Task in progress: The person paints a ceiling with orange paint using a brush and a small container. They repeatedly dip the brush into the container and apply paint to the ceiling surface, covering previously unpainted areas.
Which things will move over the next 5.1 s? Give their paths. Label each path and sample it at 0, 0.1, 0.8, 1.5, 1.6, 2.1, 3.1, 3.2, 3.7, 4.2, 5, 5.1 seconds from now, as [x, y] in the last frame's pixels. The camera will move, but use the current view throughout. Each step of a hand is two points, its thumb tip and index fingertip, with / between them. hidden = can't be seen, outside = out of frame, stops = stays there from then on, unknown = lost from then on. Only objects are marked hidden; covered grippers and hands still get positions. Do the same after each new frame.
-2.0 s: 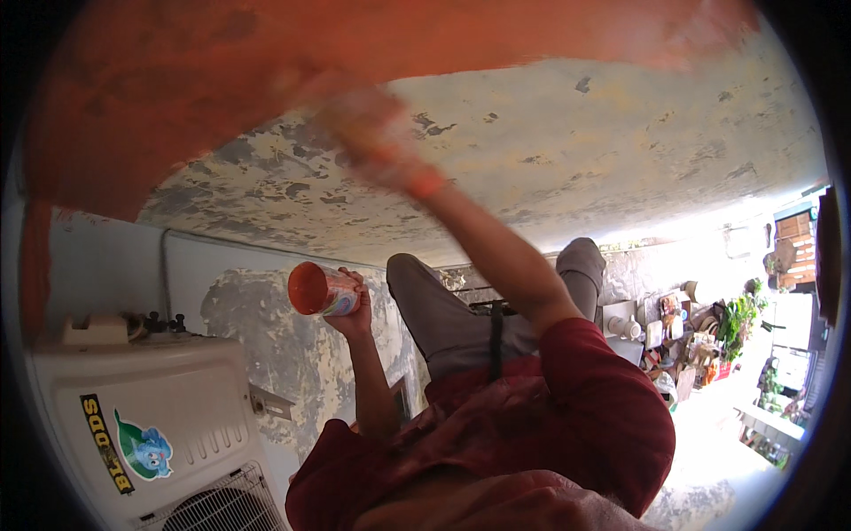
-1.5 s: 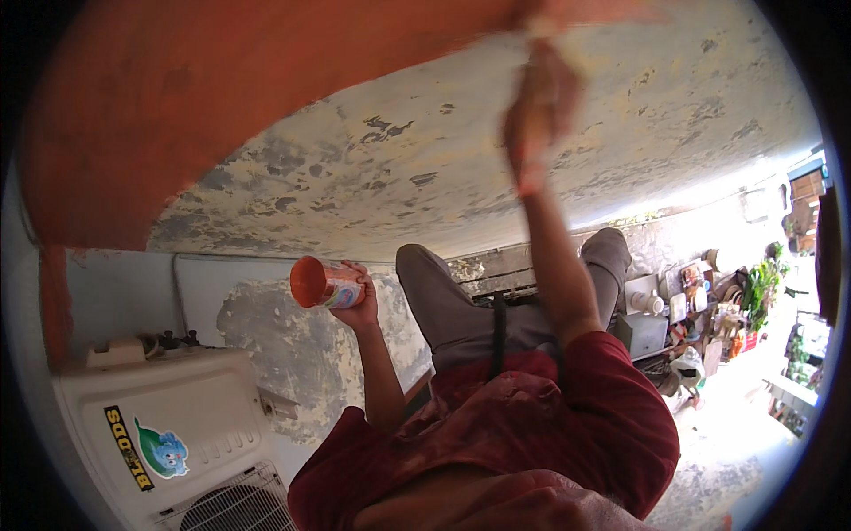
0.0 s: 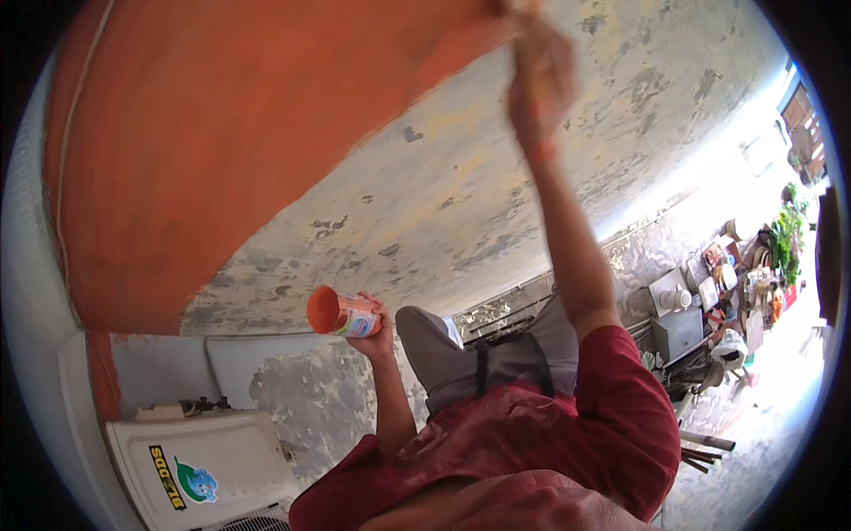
small plastic paint container with label: [343, 313] [340, 320] [327, 350] [336, 361] [334, 362] [333, 369] [325, 366] [323, 367] [323, 349] [341, 322] [384, 309] [387, 303]
wooden paintbrush with orange-tipped handle: [532, 73] [375, 162] [382, 190] [203, 332] [214, 310] [212, 323] [196, 322] [188, 333] [411, 128] [378, 188] [539, 94] [461, 158]
left hand: [340, 322]/[349, 297] [336, 327]/[345, 302] [323, 358]/[327, 337] [328, 371]/[333, 349] [326, 372]/[331, 351] [327, 377]/[330, 358] [319, 373]/[321, 353] [318, 374]/[320, 354] [318, 355]/[324, 334] [335, 331]/[344, 307] [370, 324]/[390, 294] [374, 318]/[391, 289]
right hand: [542, 51]/[550, 26] [370, 164]/[359, 132] [360, 184]/[371, 154] [202, 328]/[186, 323] [208, 312]/[192, 306] [205, 320]/[197, 309] [192, 319]/[181, 308] [186, 331]/[171, 323] [401, 126]/[417, 93] [365, 176]/[360, 161] [517, 84]/[527, 65] [438, 149]/[437, 128]

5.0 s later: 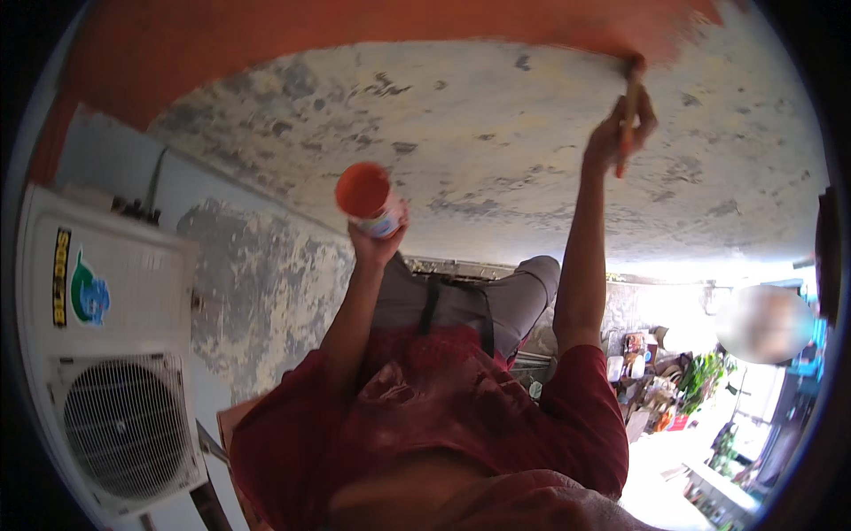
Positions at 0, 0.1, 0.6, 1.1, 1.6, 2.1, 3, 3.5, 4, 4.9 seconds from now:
small plastic paint container with label: [370, 199] [377, 195] [407, 215] [422, 218] [429, 195] [425, 220] [447, 223] [435, 225] [434, 208] [351, 185]
wooden paintbrush with orange-tipped handle: [629, 114] [550, 110] [463, 155] [412, 171] [425, 145] [430, 191] [479, 200] [453, 225] [482, 181] [386, 132]
left hand: [349, 206]/[383, 189] [358, 201]/[388, 184] [373, 208]/[400, 191] [382, 211]/[413, 196] [384, 189]/[415, 176] [387, 205]/[420, 191] [403, 208]/[442, 201] [400, 208]/[437, 199] [394, 200]/[427, 188] [322, 191]/[347, 172]
right hand: [621, 96]/[635, 91] [538, 92]/[549, 78] [446, 147]/[452, 137] [385, 181]/[405, 173] [396, 164]/[407, 151] [407, 200]/[416, 191] [465, 191]/[471, 191] [442, 230]/[421, 210] [473, 180]/[482, 169] [399, 128]/[392, 122]

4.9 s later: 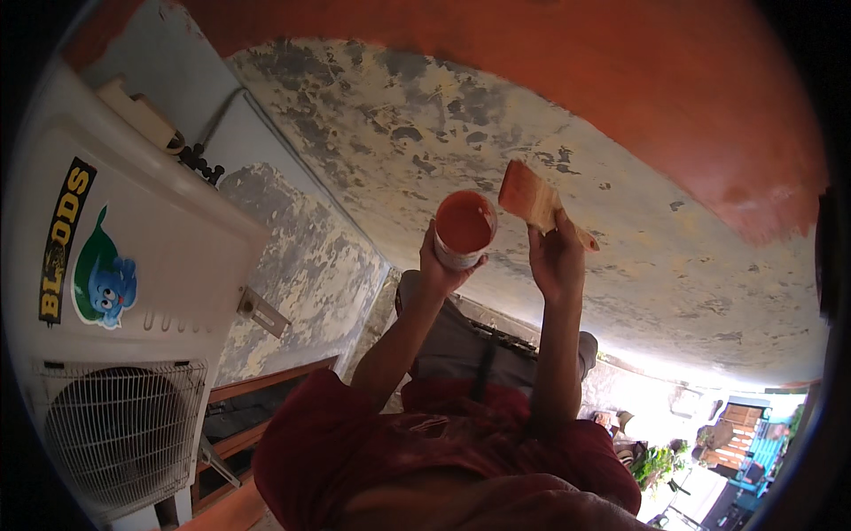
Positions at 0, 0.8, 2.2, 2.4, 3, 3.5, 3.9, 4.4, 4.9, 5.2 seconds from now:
small plastic paint container with label: [464, 228] [386, 192] [320, 214] [310, 220] [303, 226] [298, 226] [299, 228] [317, 215] [350, 202] [358, 206]
wooden paintbrush with orange-tipped handle: [547, 207] [396, 105] [276, 97] [261, 91] [265, 90] [320, 107] [251, 94] [551, 154] [482, 137] [579, 170]
left hand: [430, 222]/[463, 213] [363, 195]/[394, 182] [306, 219]/[328, 202] [299, 222]/[319, 206] [293, 230]/[311, 213] [287, 231]/[304, 214] [287, 234]/[304, 217] [309, 218]/[329, 202] [341, 204]/[366, 190] [348, 207]/[376, 193]
right hand: [564, 213]/[553, 199] [380, 94]/[390, 68] [276, 96]/[267, 75] [266, 91]/[258, 69] [265, 84]/[268, 58] [311, 89]/[315, 67] [250, 97]/[250, 74] [546, 139]/[562, 128] [476, 126]/[498, 113] [567, 163]/[585, 139]

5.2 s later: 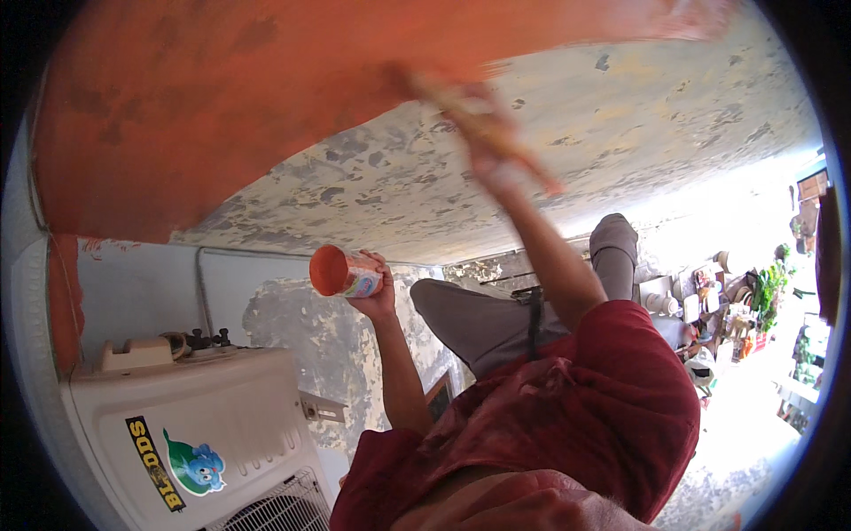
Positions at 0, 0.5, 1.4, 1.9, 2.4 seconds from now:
small plastic paint container with label: [346, 273] [388, 243] [420, 229] [400, 254] [353, 295]
wooden paintbrush with orange-tipped handle: [468, 122] [587, 113] [641, 104] [738, 117] [359, 194]
left hand: [339, 280]/[352, 252] [381, 251]/[395, 221] [415, 239]/[430, 209] [398, 262]/[408, 231] [349, 306]/[359, 274]
right hand: [454, 124]/[446, 91] [575, 93]/[588, 82] [629, 83]/[643, 69] [728, 89]/[729, 84] [354, 183]/[338, 160]

